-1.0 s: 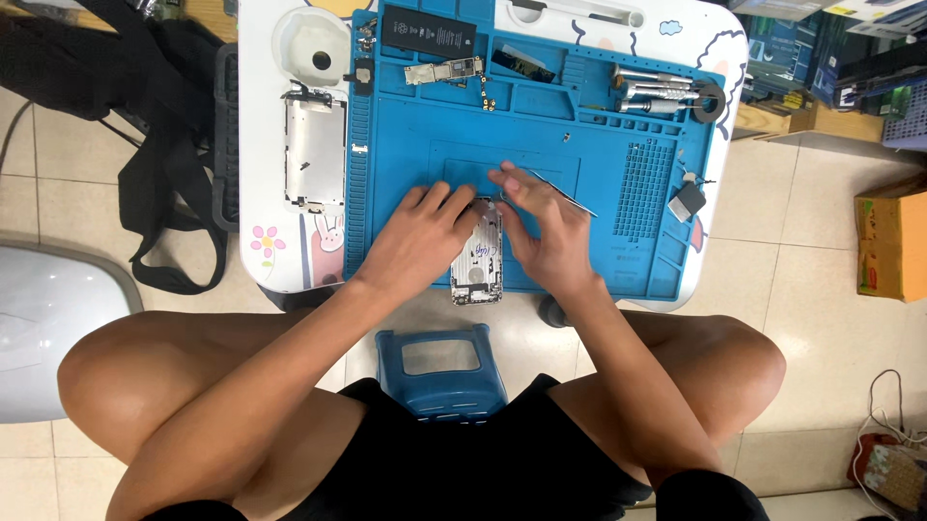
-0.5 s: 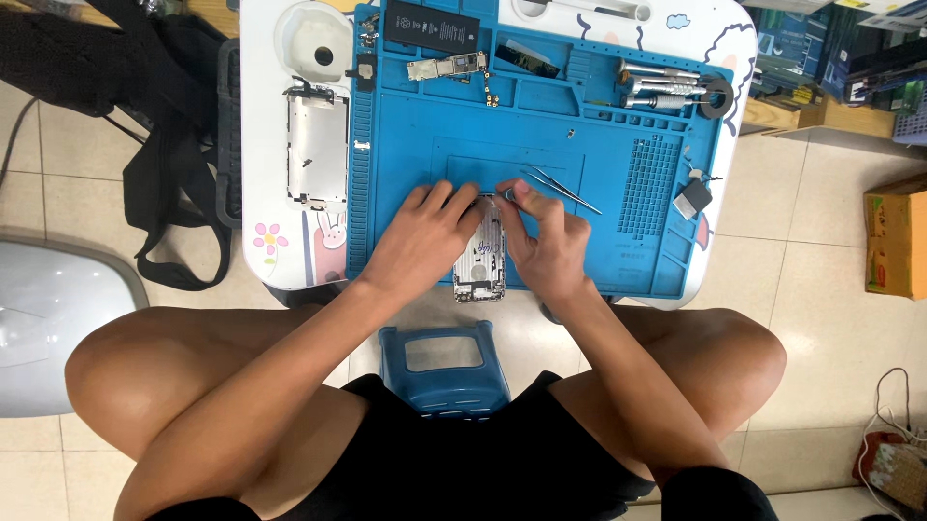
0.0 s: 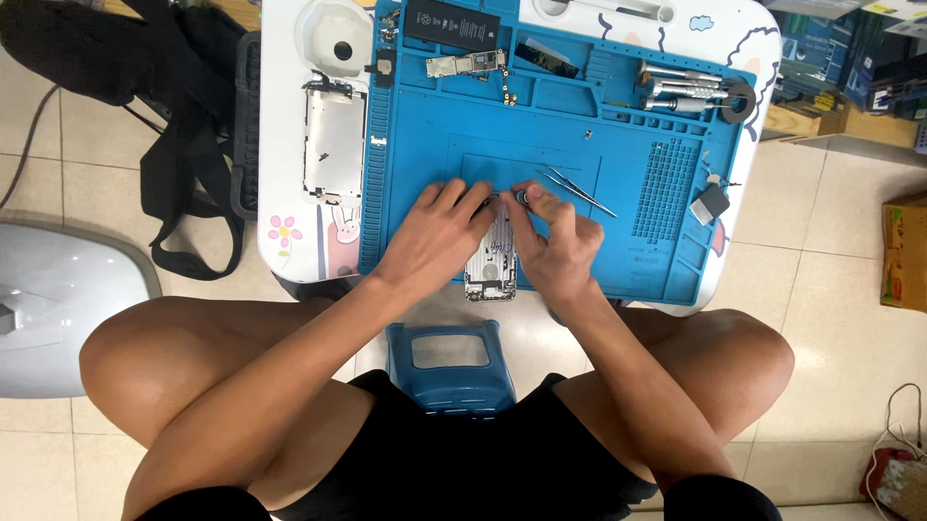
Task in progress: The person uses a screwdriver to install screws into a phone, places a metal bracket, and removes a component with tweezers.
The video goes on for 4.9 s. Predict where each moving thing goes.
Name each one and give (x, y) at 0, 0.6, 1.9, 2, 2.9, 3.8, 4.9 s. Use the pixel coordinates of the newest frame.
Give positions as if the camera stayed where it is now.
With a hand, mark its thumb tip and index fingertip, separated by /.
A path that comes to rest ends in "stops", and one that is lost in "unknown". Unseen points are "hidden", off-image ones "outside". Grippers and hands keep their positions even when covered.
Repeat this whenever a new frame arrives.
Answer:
small silver precision screwdriver: (514, 195) (520, 183) (529, 182) (525, 184) (530, 195) (618, 176) (546, 203)
left hand: (482, 218)/(490, 207) (483, 218)/(490, 204) (482, 233)/(486, 205) stops
right hand: (505, 201)/(527, 198) (503, 192)/(527, 174) (518, 190)/(530, 181) (519, 193)/(524, 185) (520, 197)/(529, 187) (622, 164)/(667, 141) (548, 197)/(558, 166)

